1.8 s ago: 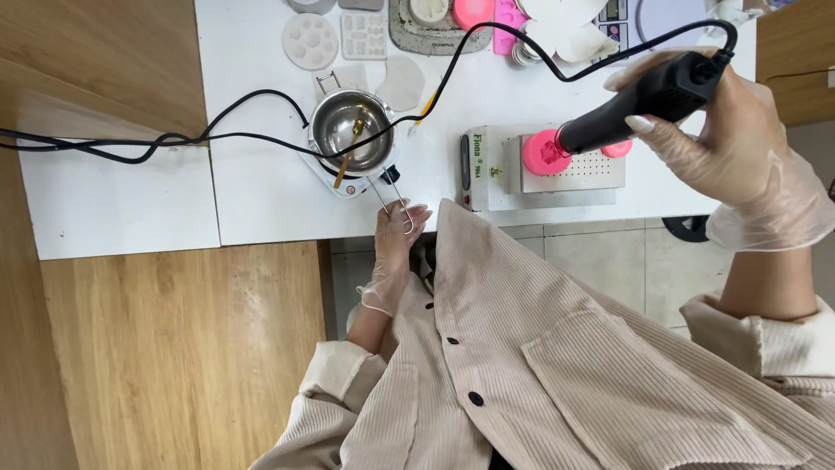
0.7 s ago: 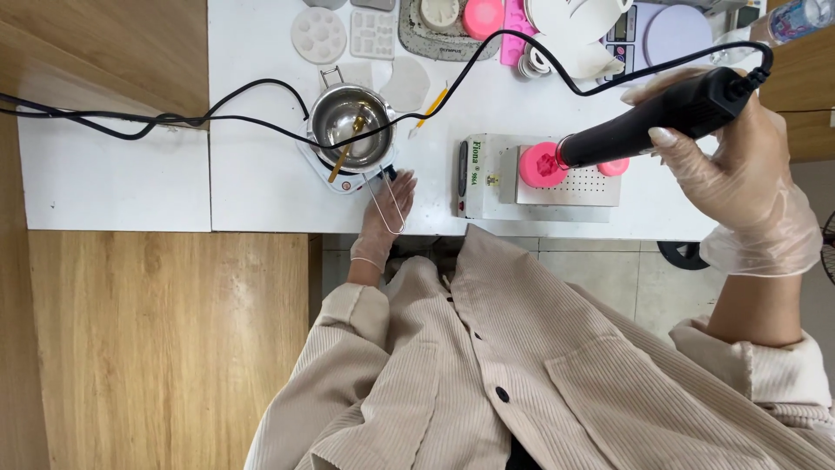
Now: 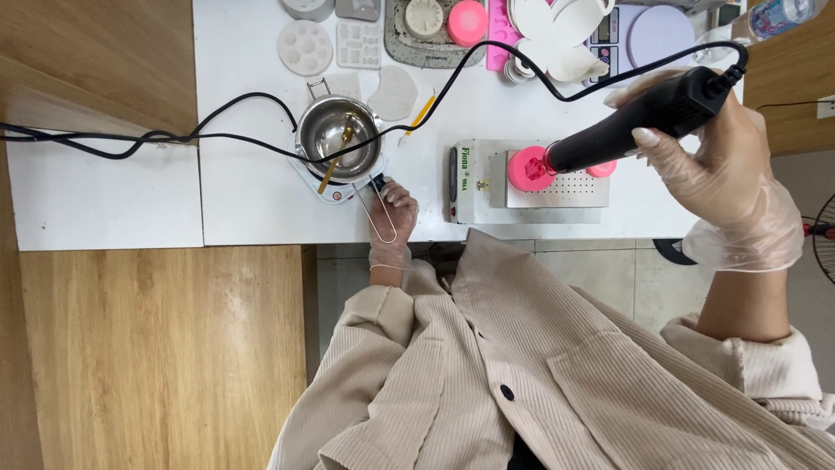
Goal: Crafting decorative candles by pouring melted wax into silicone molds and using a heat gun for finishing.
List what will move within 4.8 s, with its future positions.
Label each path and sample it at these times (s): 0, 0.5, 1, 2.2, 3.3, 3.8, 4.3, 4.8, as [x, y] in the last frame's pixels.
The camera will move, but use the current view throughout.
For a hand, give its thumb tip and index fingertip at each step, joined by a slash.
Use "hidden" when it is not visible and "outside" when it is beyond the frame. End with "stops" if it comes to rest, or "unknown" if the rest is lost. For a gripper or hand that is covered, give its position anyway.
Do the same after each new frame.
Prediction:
black heat gun: [634, 123] [643, 105] hidden [127, 318] [150, 338] stops
steel melting pot: [338, 137] [338, 137] [338, 137] [338, 137] [352, 143] [419, 183] [474, 205] [489, 197]
gold spoon: [335, 157] [335, 157] [335, 157] [335, 157] [335, 157] [335, 157] [457, 210] [488, 190]
left hand: [377, 189]/[385, 180] [396, 259]/[413, 278] [371, 288]/[252, 256] [172, 308]/[141, 326] [388, 195]/[401, 208] [442, 263]/[448, 287] [494, 293]/[500, 299] [509, 277]/[511, 292]
right hand: [626, 134]/[640, 100] [625, 120]/[640, 81] [322, 305]/[250, 166] [368, 234]/[358, 215] [435, 318]/[423, 300] [497, 291]/[503, 247] [506, 278]/[492, 266] [541, 263]/[520, 256]

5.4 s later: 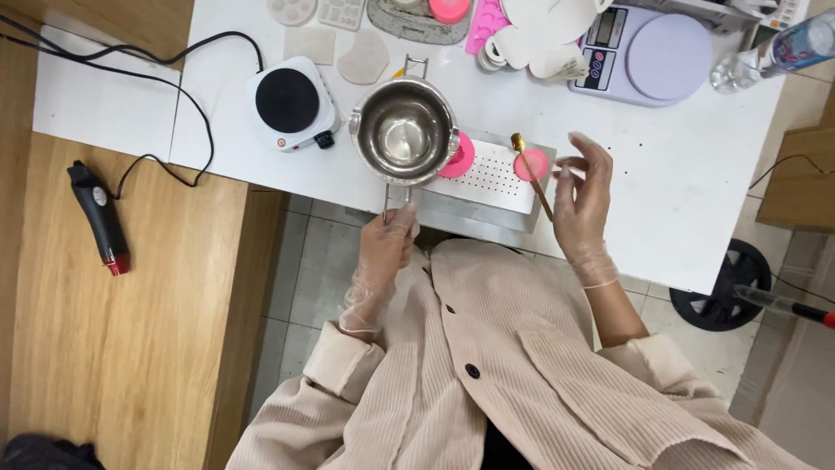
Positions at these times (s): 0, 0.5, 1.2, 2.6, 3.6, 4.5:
steel melting pot: [403, 129] [403, 120] [415, 116] [443, 136] [455, 141] [458, 137]
gold spoon: [532, 176] [520, 196] [539, 187] [496, 132] [504, 133] [507, 123]
left hand: [415, 210]/[414, 231] [406, 200]/[405, 223] [410, 200]/[410, 224] [417, 214]/[406, 226] [417, 216]/[404, 228] [407, 204]/[388, 217]
right hand: [567, 177]/[575, 140] [579, 208]/[548, 207] [530, 209]/[544, 213] [529, 159]/[527, 150] [528, 149]/[526, 139] [517, 134]/[528, 131]

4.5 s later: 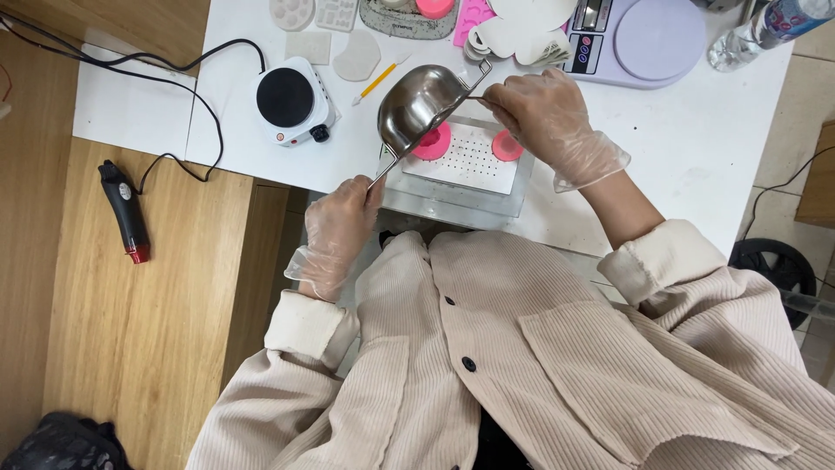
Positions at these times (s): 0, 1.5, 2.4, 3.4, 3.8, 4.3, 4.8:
steel melting pot: [420, 110] [400, 102] [396, 101] [409, 110] [398, 96] [362, 96] [280, 111]
gold spoon: [478, 98] [460, 100] [453, 128] [454, 137] [458, 138] [448, 125] [277, 87]
left hand: [381, 182]/[365, 197] [366, 180]/[352, 194] [367, 181]/[355, 198] [368, 187]/[357, 197] [366, 179]/[356, 192] [354, 171]/[355, 196] [287, 156]/[294, 176]
right hand: [485, 106]/[497, 103] [472, 114]/[479, 106] [478, 131]/[483, 135] [480, 145]/[482, 137] [489, 143]/[491, 149] [476, 137]/[476, 163] [285, 86]/[302, 106]

